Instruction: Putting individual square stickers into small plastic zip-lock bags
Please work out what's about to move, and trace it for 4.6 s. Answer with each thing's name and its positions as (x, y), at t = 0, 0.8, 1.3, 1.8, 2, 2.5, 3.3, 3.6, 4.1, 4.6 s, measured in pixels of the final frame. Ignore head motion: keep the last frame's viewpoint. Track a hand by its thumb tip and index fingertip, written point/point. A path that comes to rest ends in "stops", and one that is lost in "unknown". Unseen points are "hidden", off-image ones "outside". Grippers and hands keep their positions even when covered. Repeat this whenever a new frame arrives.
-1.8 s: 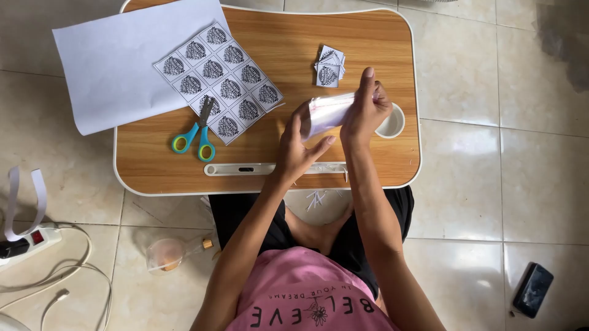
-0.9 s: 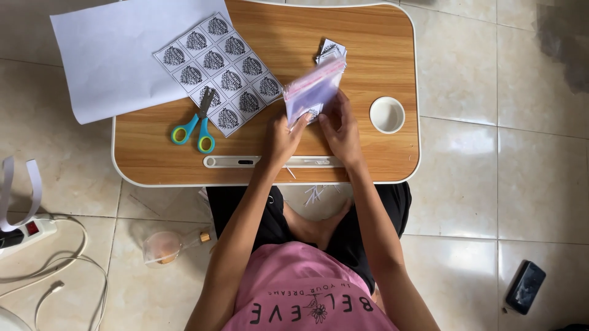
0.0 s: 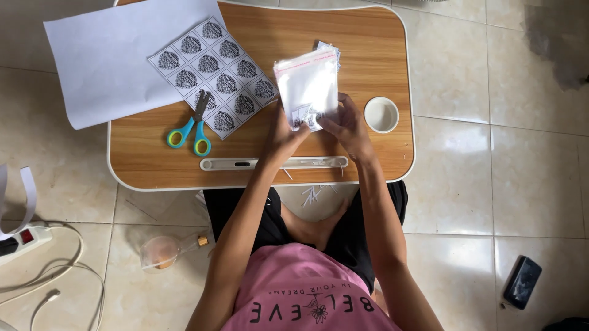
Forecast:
stack of clear bags with stickers inside: (308, 88) (381, 50) stops
left hand: (307, 128)/(298, 93) (315, 119)/(298, 89) (313, 120)/(301, 91) (311, 121)/(299, 92) (312, 121)/(302, 93) (316, 114)/(307, 87) (315, 109)/(304, 83) (312, 108)/(303, 83) (311, 109)/(304, 84) (311, 110)/(306, 87)
right hand: (315, 123)/(323, 95) (391, 68)/(399, 54) (394, 65)/(408, 52) (386, 69)/(404, 42) (451, 104)/(480, 90) (399, 160)/(397, 159) (407, 170)/(408, 170) (414, 172)/(416, 172) (410, 147)/(412, 149) (433, 163)/(440, 166)

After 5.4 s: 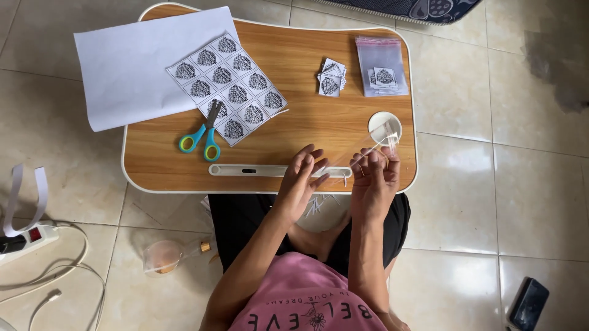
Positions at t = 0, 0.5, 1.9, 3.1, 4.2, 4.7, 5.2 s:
single clear plastic bag: (373, 149) (305, 150) (327, 170) (293, 163) (259, 154) (261, 156) (272, 156)
square black-and-white sticker: (329, 85) (329, 85) (329, 85) (329, 85) (343, 86) (340, 130) (309, 163)
left hand: (310, 156)/(312, 146) (308, 163)/(302, 156) (305, 176)/(314, 146) (295, 158)/(284, 128) (257, 147)/(248, 125) (254, 147)/(247, 124) (260, 146)/(257, 127)
right hand: (375, 155)/(385, 150) (349, 163)/(357, 153) (347, 171)/(331, 160) (337, 177)/(310, 159) (350, 89)/(346, 94) (339, 142)/(359, 118) (310, 176)/(322, 152)

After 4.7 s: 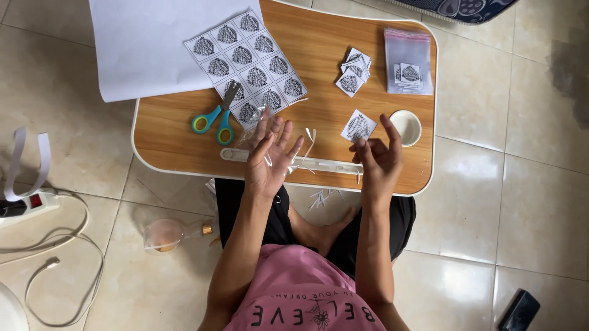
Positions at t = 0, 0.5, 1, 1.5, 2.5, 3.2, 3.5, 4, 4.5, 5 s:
single clear plastic bag: (276, 145) (288, 147) (297, 148) (295, 148) (318, 158) (326, 155) (338, 153) (334, 128) (350, 149) (384, 109)
square black-and-white sticker: (359, 127) (323, 158) (312, 159) (311, 156) (307, 147) (310, 144) (320, 148) (309, 142) (333, 170) (385, 132)
left hand: (271, 135)/(265, 110) (277, 135)/(276, 115) (286, 136)/(288, 116) (278, 134)/(285, 116) (297, 142)/(313, 123) (313, 150)/(325, 130) (310, 149)/(316, 131) (311, 147)/(308, 145) (327, 158)/(324, 154) (323, 145)/(325, 131)
right hand: (361, 141)/(385, 117) (325, 172)/(342, 148) (320, 173)/(336, 149) (330, 189)/(326, 169) (309, 193)/(311, 165) (314, 189)/(316, 160) (326, 179)/(326, 161) (354, 172)/(390, 151) (361, 165)/(353, 161) (408, 128)/(399, 127)

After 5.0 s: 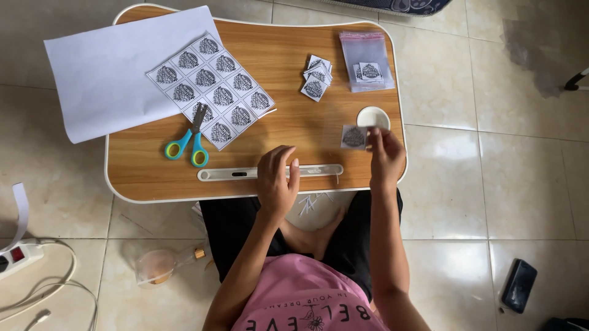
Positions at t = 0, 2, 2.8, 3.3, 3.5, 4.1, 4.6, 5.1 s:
single clear plastic bag: (350, 115) (367, 57) (364, 52) (369, 62) stops
square black-and-white sticker: (354, 137) (372, 71) (375, 72) stops
right hand: (376, 129)/(369, 130) (351, 75)/(367, 59) (349, 56)/(380, 35) (417, 73)/(451, 56) (446, 127)/(467, 124) (388, 172)/(392, 173) (390, 178)/(393, 178) (404, 192)/(404, 190)

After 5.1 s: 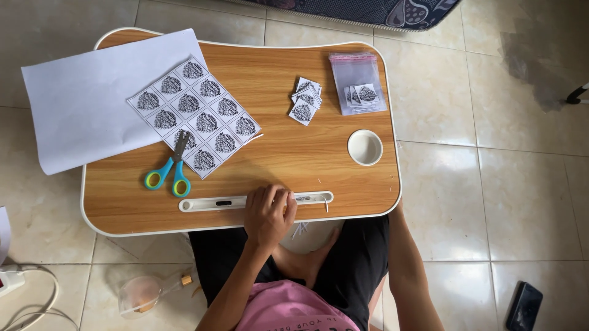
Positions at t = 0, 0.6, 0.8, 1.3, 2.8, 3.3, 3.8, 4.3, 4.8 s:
bunch of empty clear bags: hidden hidden hidden (434, 188) (362, 180) stops
single clear plastic bag: hidden hidden hidden hidden (375, 170) (292, 195) (297, 198) (297, 210) (299, 212)
left hand: (291, 192)/(288, 195) (291, 196)/(288, 197) (289, 197)/(287, 199) (290, 204)/(288, 207) (298, 208)/(296, 196) (287, 206)/(290, 198) (299, 214)/(295, 210) (298, 216)/(299, 211) (287, 209)/(289, 207)
right hand: (399, 215)/(400, 213) (392, 193)/(390, 190) (392, 196)/(389, 193) (435, 192)/(433, 195) (385, 186)/(383, 176) (322, 213)/(322, 202) (335, 211)/(329, 201) (318, 209)/(321, 191) (320, 212)/(317, 201)

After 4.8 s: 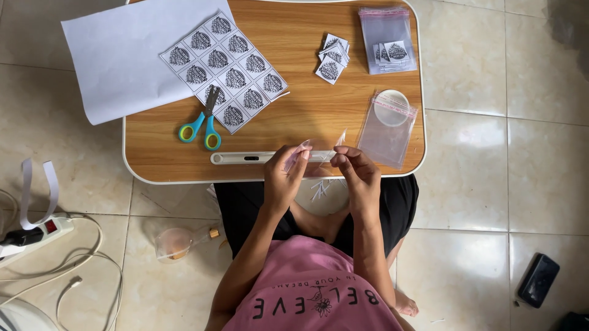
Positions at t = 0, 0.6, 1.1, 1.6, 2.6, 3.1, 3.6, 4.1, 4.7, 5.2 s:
single clear plastic bag: (318, 156) (318, 155) (318, 155) (319, 157) (319, 156) (317, 146) (317, 142) (302, 153) (297, 157) (294, 163)
left hand: (307, 151)/(308, 150) (299, 150)/(302, 144) (300, 152)/(304, 146) (304, 153)/(305, 148) (308, 157)/(308, 153) (301, 153)/(302, 148) (295, 151)/(295, 134) (268, 154)/(281, 126) (275, 160)/(283, 131) (294, 170)/(289, 127)
right hand: (339, 156)/(336, 148) (329, 159)/(333, 156) (336, 156)/(333, 151) (330, 157)/(332, 152) (331, 161)/(338, 160) (336, 158)/(332, 149) (337, 161)/(328, 143) (343, 166)/(318, 146) (337, 167)/(311, 144) (331, 167)/(305, 149)

